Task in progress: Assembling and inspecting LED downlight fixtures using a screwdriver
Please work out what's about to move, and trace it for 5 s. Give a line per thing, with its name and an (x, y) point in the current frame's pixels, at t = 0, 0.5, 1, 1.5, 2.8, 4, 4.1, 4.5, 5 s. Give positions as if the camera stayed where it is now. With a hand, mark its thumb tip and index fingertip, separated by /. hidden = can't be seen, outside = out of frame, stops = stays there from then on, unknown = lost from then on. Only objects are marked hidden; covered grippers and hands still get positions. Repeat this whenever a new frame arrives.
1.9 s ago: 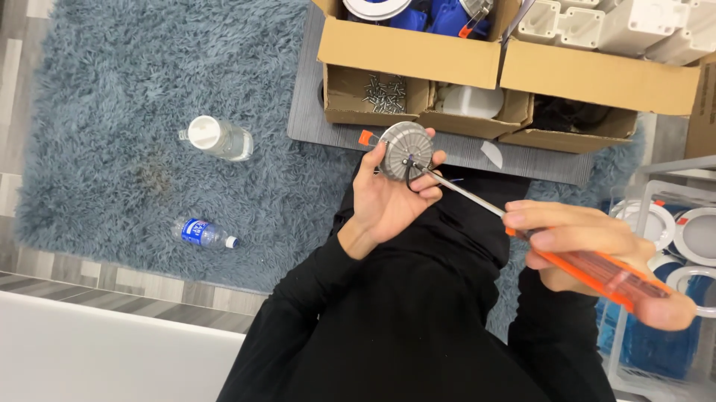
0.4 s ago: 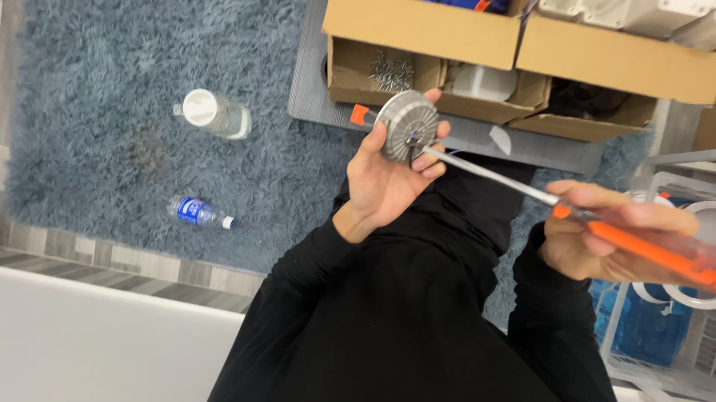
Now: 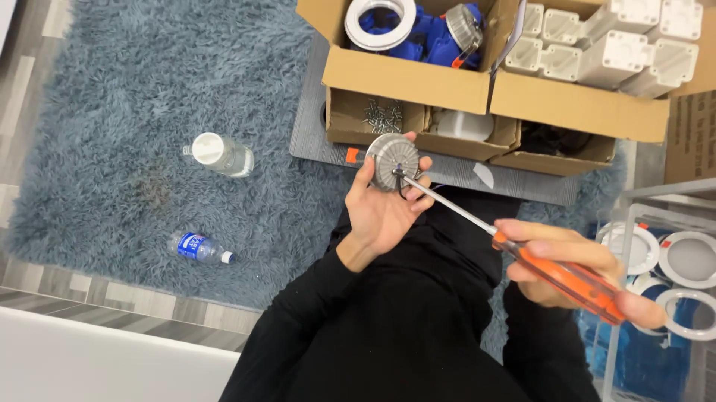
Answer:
orange-handled screwdriver: (517, 248) (594, 237) (455, 214) (454, 219) (469, 224) (456, 245) stops
grey finned downlight housing with orange clips: (393, 163) (394, 177) (409, 201) (414, 203) (445, 167) (479, 16) stops
grey finned downlight housing with orange clips: (626, 249) (626, 249) (626, 249) (626, 249) (626, 249) hidden hidden (631, 237) (674, 249)
white downlight trim ring: (626, 249) (626, 249) (626, 249) (626, 249) (626, 249) hidden hidden (633, 236) (678, 245)
frosted white diffuser disc: (626, 249) (626, 249) (626, 249) (626, 249) (626, 249) hidden hidden (633, 236) (678, 245)
left hand: (373, 158)/(413, 138) (388, 191)/(410, 146) (388, 184)/(412, 153) (397, 192)/(407, 159) (447, 174)/(459, 130) (411, 56)/(413, 51) unknown
right hand: (627, 299)/(534, 255) (576, 240)/(683, 226) (446, 210)/(440, 197) (430, 218)/(439, 228) (449, 225)/(455, 200) (594, 217)/(601, 216) (656, 237)/(681, 242) (637, 240)/(646, 244) (688, 262)/(691, 262)

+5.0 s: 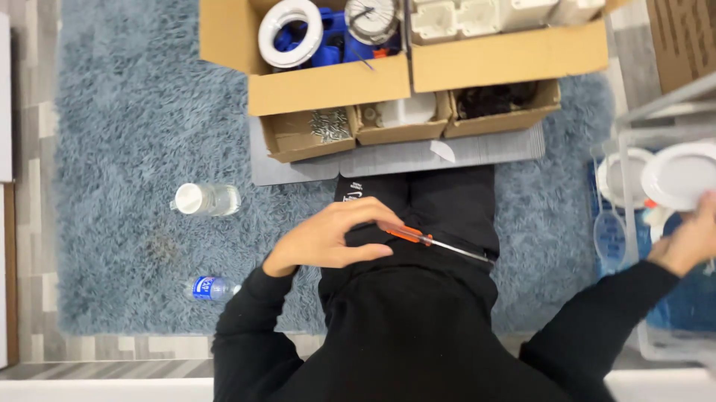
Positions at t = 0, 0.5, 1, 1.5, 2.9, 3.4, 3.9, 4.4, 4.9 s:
grey finned downlight housing with orange clips: (682, 181) (474, 181) (400, 191) (412, 197) (386, 163) stops
white downlight trim ring: (685, 176) (468, 180) (382, 198) (391, 206) (316, 192) (352, 201) (355, 198) (352, 196) (363, 193)
frosted white diffuser disc: (685, 176) (475, 177) hidden hidden (330, 193) (363, 204) (395, 186) (408, 107) (408, 107)
left hand: (391, 251)/(402, 227) (456, 240)/(421, 164) (422, 220)/(375, 150) (432, 235)/(396, 160) (291, 189)/(313, 171) (331, 191)/(351, 187) (343, 194)/(349, 172) (337, 190)/(341, 167) (327, 195)/(341, 166)
right hand: (707, 190)/(712, 188) (507, 192)/(529, 197) (428, 223)/(427, 220) (426, 216)/(425, 166) (391, 186)/(404, 161) (398, 180)/(410, 153) (408, 180)/(404, 168) (400, 170)/(397, 151) (399, 192)/(396, 194)

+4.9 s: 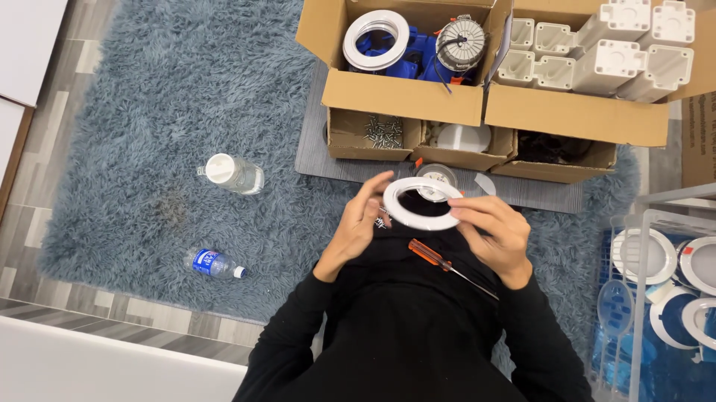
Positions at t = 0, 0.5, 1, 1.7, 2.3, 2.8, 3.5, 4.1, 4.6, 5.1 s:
orange-handled screwdriver: (449, 267) (449, 267) (449, 267) (438, 259) (435, 251) (490, 250) (541, 180) (512, 168) stops
white downlight trim ring: (423, 203) (427, 198) (437, 213) (400, 75) (371, 37) stops
left hand: (376, 198)/(391, 174) (405, 209)/(402, 186) (411, 209)/(410, 202) (373, 80)/(364, 58) (366, 32)/(347, 24) (410, 159)/(396, 124) (455, 201)/(418, 162) (451, 198)/(422, 165) (451, 199)/(424, 164) (451, 199)/(429, 170)
right hand: (449, 212)/(449, 213) (461, 209)/(462, 209) (465, 209)/(474, 207) (431, 266)/(427, 250) (423, 259)/(426, 245) (479, 259)/(487, 237) (553, 167)/(605, 158) (517, 156)/(558, 136) (507, 161)/(549, 135) (506, 161)/(549, 134)

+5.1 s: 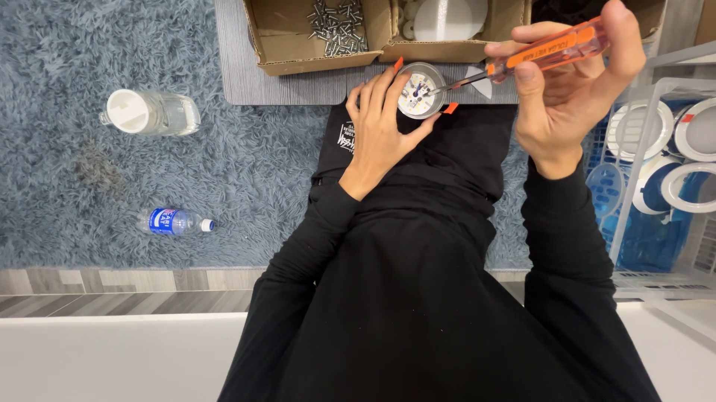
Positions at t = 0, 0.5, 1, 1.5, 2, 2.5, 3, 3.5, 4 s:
orange-handled screwdriver: (515, 65) (509, 80) (495, 73) (519, 67) (502, 64) (485, 61) (588, 135) (477, 147) (464, 146)
grey finned downlight housing with orange clips: (420, 92) (419, 92) (419, 94) (419, 95) (418, 94) (419, 95) (409, 137) (424, 146) (412, 144)
left hand: (438, 113)/(407, 77) (437, 112)/(408, 81) (436, 113)/(410, 81) (436, 114)/(410, 82) (435, 115)/(409, 81) (436, 118)/(409, 78) (415, 169)/(419, 111) (390, 148)/(422, 115) (405, 157)/(389, 102)
right hand: (524, 62)/(608, 13) (481, 73)/(585, 42) (477, 74)/(557, 24) (526, 66)/(636, 24) (508, 67)/(600, 12) (478, 62)/(555, 7) (586, 107)/(658, 41) (445, 156)/(456, 125) (430, 149)/(443, 155)

